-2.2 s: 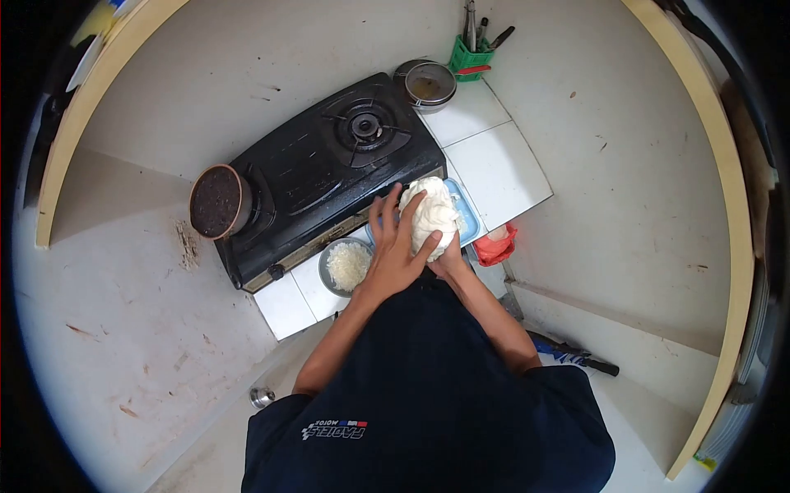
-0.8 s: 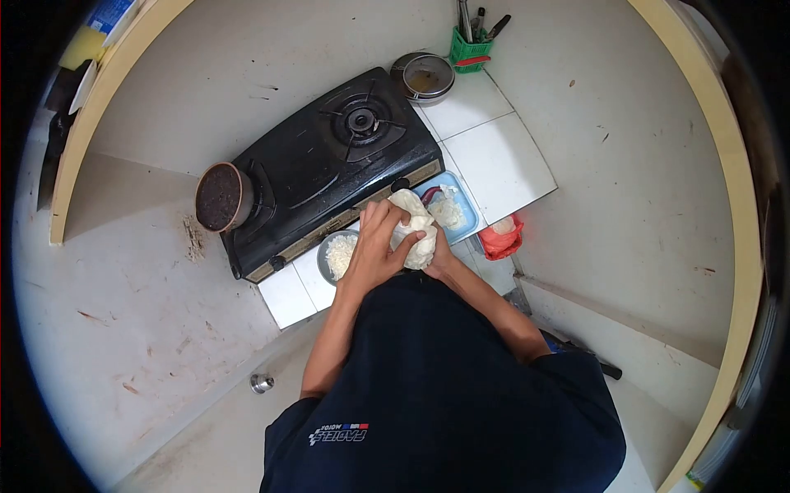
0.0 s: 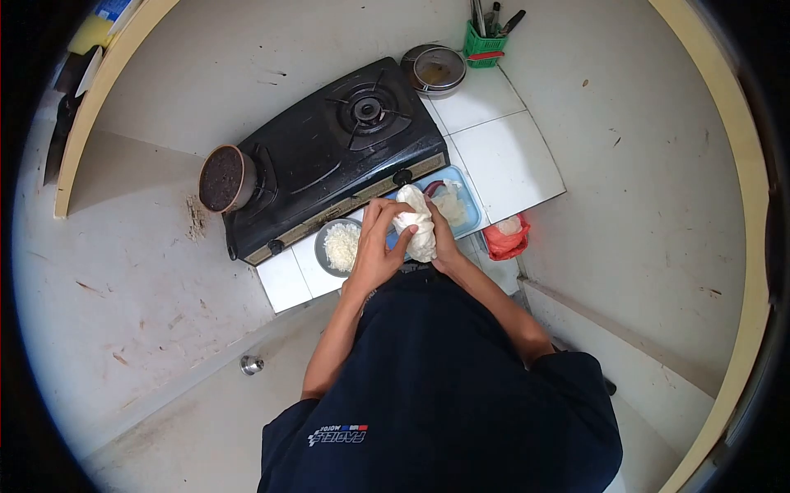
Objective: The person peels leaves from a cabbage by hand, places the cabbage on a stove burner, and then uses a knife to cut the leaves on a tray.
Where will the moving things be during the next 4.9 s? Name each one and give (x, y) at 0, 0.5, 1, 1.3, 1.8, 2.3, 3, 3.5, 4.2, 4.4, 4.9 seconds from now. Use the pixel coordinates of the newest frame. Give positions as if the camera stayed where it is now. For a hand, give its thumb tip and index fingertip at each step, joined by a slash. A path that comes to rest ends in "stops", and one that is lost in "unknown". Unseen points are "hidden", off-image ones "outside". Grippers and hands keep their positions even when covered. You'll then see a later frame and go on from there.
pale cabbage head: (417, 223) (408, 216) (409, 213) (413, 211) (424, 207) (451, 192) (448, 189) (441, 194) (435, 204) stops
torn white cabbage leaf: hidden hidden hidden hidden hidden hidden hidden (399, 196) (408, 200) (409, 200) (421, 208)
left hand: (415, 228)/(411, 210) (413, 223)/(395, 212) (400, 213)/(396, 202) (404, 212)/(408, 202) (413, 217)/(423, 206) (431, 218)/(423, 196) (423, 214)/(418, 212) (406, 197)/(409, 188) (434, 211)/(416, 189) (438, 214)/(421, 195) (439, 214)/(429, 203)
right hand: (428, 198)/(405, 199) (419, 192)/(409, 193) (418, 191)/(420, 190) (422, 190)/(424, 192) (436, 188)/(440, 190) (461, 189)/(483, 170) (463, 184)/(480, 167) (466, 178)/(436, 168) (445, 192)/(414, 186) (442, 190)/(412, 185) (449, 191)/(420, 187)

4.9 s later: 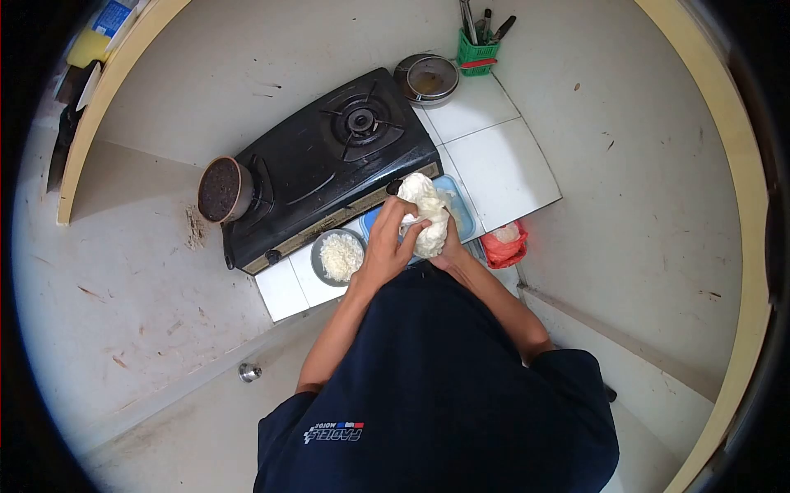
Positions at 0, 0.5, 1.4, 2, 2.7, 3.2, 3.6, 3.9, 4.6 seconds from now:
pale cabbage head: (426, 214) (426, 209) (439, 215) (436, 215) (448, 208) (467, 221) (490, 243) (514, 257) (509, 247)
torn white cabbage leaf: (409, 218) (408, 219) (408, 218) (408, 218) (393, 213) (413, 221) (433, 224) (426, 198) (456, 202)
left hand: (426, 224)/(416, 213) (416, 222)/(412, 212) (436, 227)/(427, 196) (431, 228)/(421, 215) (402, 210)/(394, 207) (421, 217)/(417, 216) (433, 213)/(434, 213) (427, 192)/(428, 194) (465, 233)/(468, 216)
right hand: (440, 201)/(411, 197) (444, 188)/(416, 185) (448, 196)/(415, 195) (445, 195)/(410, 198) (457, 197)/(424, 197) (482, 209)/(446, 202) (511, 229)/(473, 212) (525, 239)/(490, 221) (531, 239)/(506, 215)

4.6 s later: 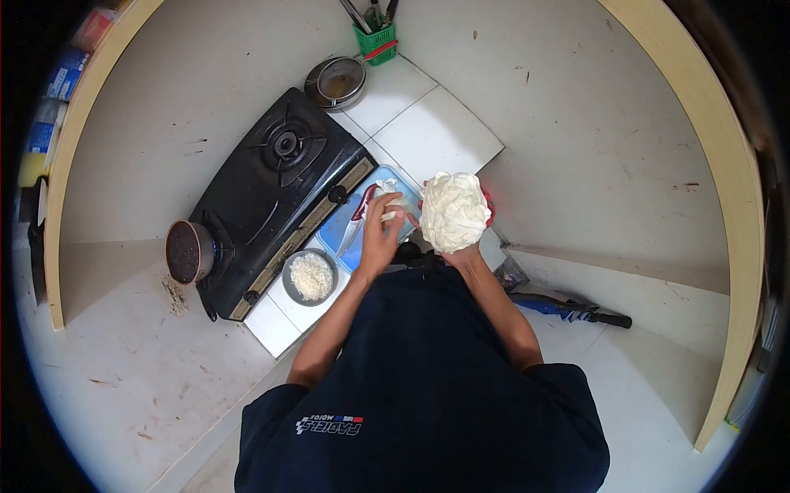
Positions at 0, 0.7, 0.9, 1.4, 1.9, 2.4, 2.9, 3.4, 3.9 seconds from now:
pale cabbage head: (454, 212) (432, 208) (431, 206) (434, 207) (430, 207) (430, 204) (433, 204) (430, 200) (424, 202)
left hand: (404, 213)/(402, 197) (419, 223)/(408, 209) (417, 220)/(409, 209) (418, 221)/(414, 214) (412, 222)/(412, 217) (421, 212)/(413, 207) (423, 218)/(419, 217) (411, 209)/(412, 202) (400, 212)/(404, 207)
right hand: (473, 197)/(440, 182) (448, 193)/(413, 186) (446, 191)/(410, 185) (449, 195)/(420, 183) (448, 194)/(419, 185) (449, 192)/(415, 181) (452, 195)/(423, 180) (448, 189)/(420, 177) (441, 189)/(412, 180)

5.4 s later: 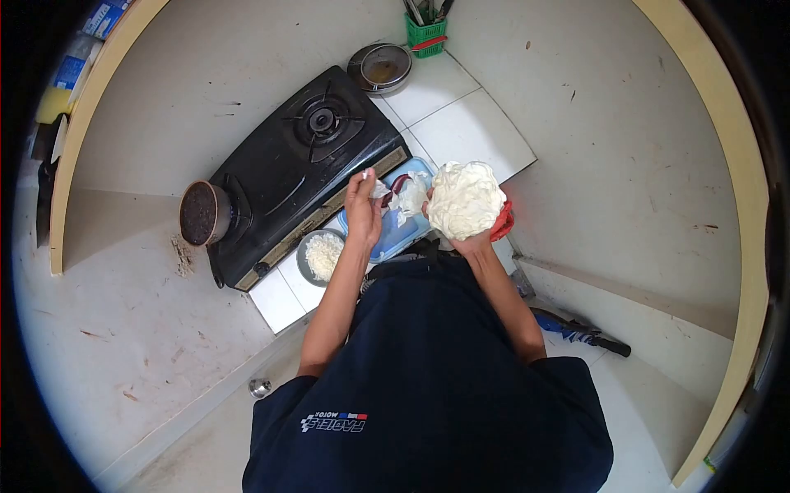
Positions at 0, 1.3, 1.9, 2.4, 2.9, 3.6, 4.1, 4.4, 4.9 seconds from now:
pale cabbage head: (465, 200) (464, 194) (465, 195) (462, 196) (459, 196) (458, 193) (454, 190) (456, 187) (455, 183)
left hand: (369, 171)/(369, 174) (439, 226)/(433, 212) (440, 221)/(439, 209) (430, 223)/(430, 204) (427, 216)/(427, 202) (424, 209)/(423, 206) (419, 207)/(418, 203) (425, 209)/(424, 204) (425, 211)/(432, 197)

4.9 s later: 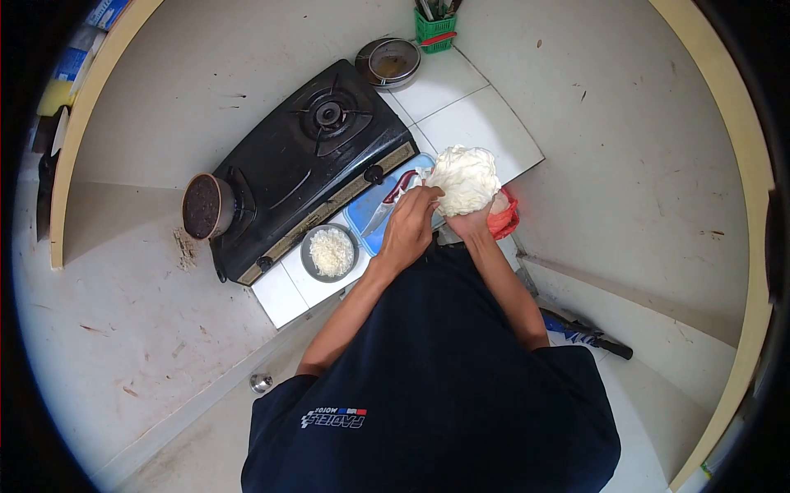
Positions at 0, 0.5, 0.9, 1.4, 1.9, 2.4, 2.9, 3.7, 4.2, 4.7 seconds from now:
pale cabbage head: (464, 180) (467, 179) (468, 177) (467, 178) (465, 179) (454, 184) (451, 190) (457, 187) (465, 186) (449, 186)
left hand: (434, 207)/(441, 194) (444, 205)/(444, 181) (447, 197)/(441, 192) (445, 206)/(440, 192) (451, 204)/(440, 184) (449, 205)/(429, 196) (444, 200)/(434, 198) (455, 207)/(438, 194) (464, 207)/(446, 194) (442, 208)/(430, 189)

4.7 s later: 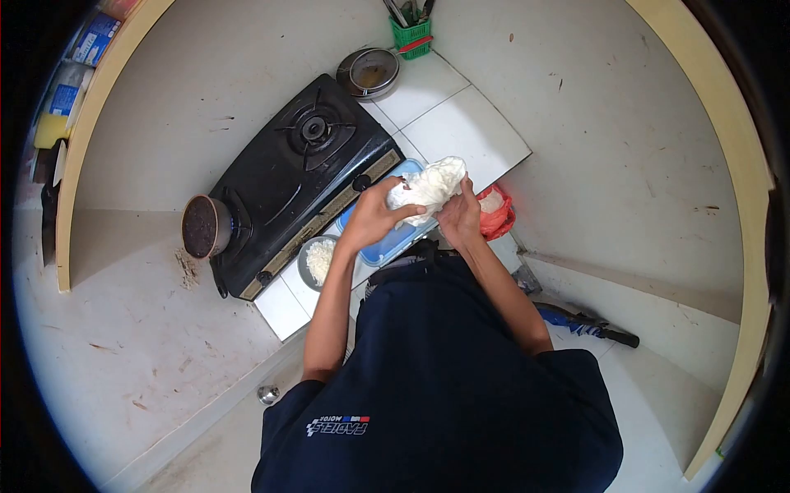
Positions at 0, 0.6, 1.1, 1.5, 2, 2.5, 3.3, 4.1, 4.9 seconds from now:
pale cabbage head: (430, 189) (412, 195) (415, 195) (424, 189) (423, 189) (424, 186) (458, 175) (432, 186) (339, 223)
torn white cabbage leaf: hidden hidden hidden hidden hidden (407, 203) (382, 195) hidden hidden
left hand: (423, 211)/(410, 193) (400, 211)/(393, 200) (401, 209)/(389, 198) (409, 202)/(388, 187) (415, 201)/(396, 191) (408, 206)/(407, 202) (390, 195)/(383, 193) (406, 187)/(407, 168) (314, 218)/(333, 202)
right hand: (468, 175)/(443, 169) (432, 198)/(430, 172) (436, 198)/(436, 173) (443, 192)/(444, 172) (436, 192)/(439, 176) (437, 189)/(435, 177) (475, 179)/(467, 170) (450, 186)/(443, 175) (358, 235)/(341, 193)

